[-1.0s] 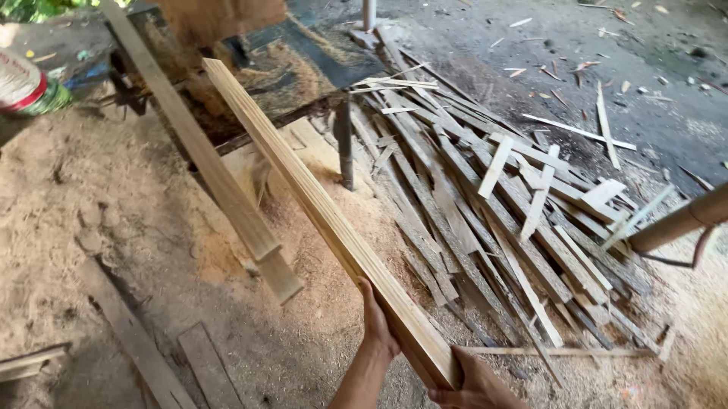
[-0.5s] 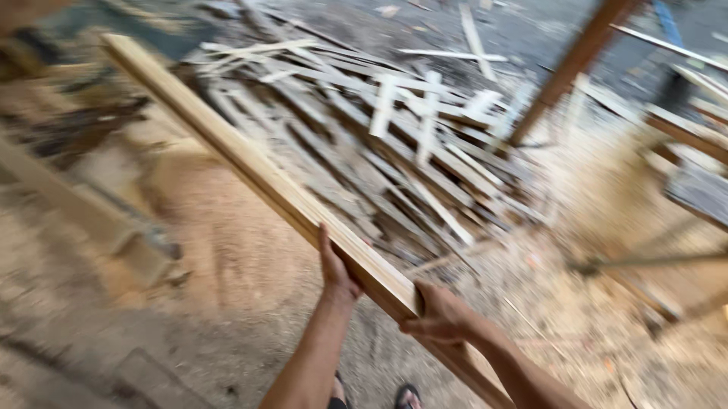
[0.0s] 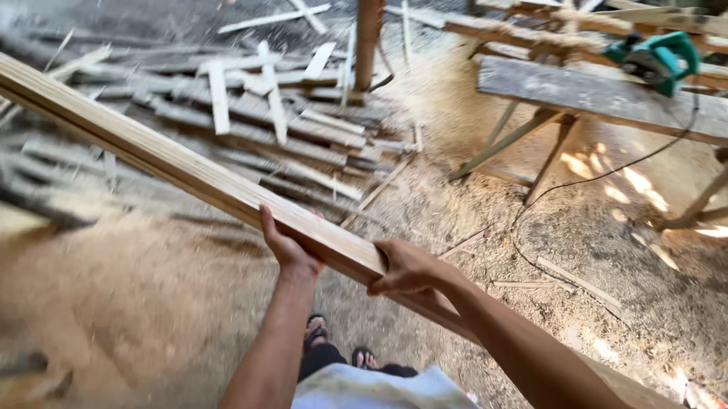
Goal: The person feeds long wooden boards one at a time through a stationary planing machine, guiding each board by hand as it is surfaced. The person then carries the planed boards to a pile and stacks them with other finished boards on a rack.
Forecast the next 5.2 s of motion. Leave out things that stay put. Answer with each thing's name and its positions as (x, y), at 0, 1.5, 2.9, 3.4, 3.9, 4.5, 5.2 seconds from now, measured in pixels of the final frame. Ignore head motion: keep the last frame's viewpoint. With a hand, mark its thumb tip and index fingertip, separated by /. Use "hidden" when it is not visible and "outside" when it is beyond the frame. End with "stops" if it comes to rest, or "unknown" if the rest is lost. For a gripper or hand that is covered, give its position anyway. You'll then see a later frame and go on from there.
long planed wooden board: (301, 229) (551, 127) (591, 16) outside outside outside outside
left hand: (259, 211)/(289, 201) (522, 144)/(533, 165) (583, 50)/(575, 69) (583, 26)/(542, 24) (580, 27)/(549, 11) (563, 25)/(541, 10) (537, 7)/(532, 18)
right hand: (371, 295)/(369, 263) (557, 233)/(567, 225) (572, 61)/(585, 62) (579, 53)/(591, 51) (562, 39)/(585, 22) (548, 28)/(568, 14) (534, 32)/(543, 25)

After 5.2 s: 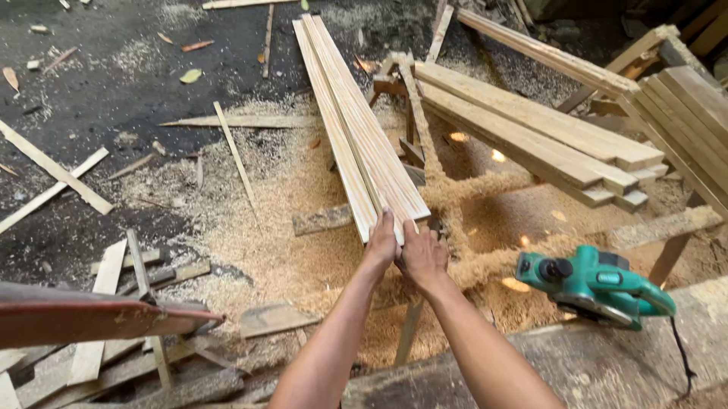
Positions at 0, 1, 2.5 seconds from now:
long planed wooden board: (350, 134) (356, 124) (364, 146)
left hand: (388, 213)/(388, 208) (401, 224)/(387, 211) (422, 281)/(403, 253)
right hand: (400, 246)/(408, 229) (415, 254)/(425, 235) (429, 303)/(430, 277)

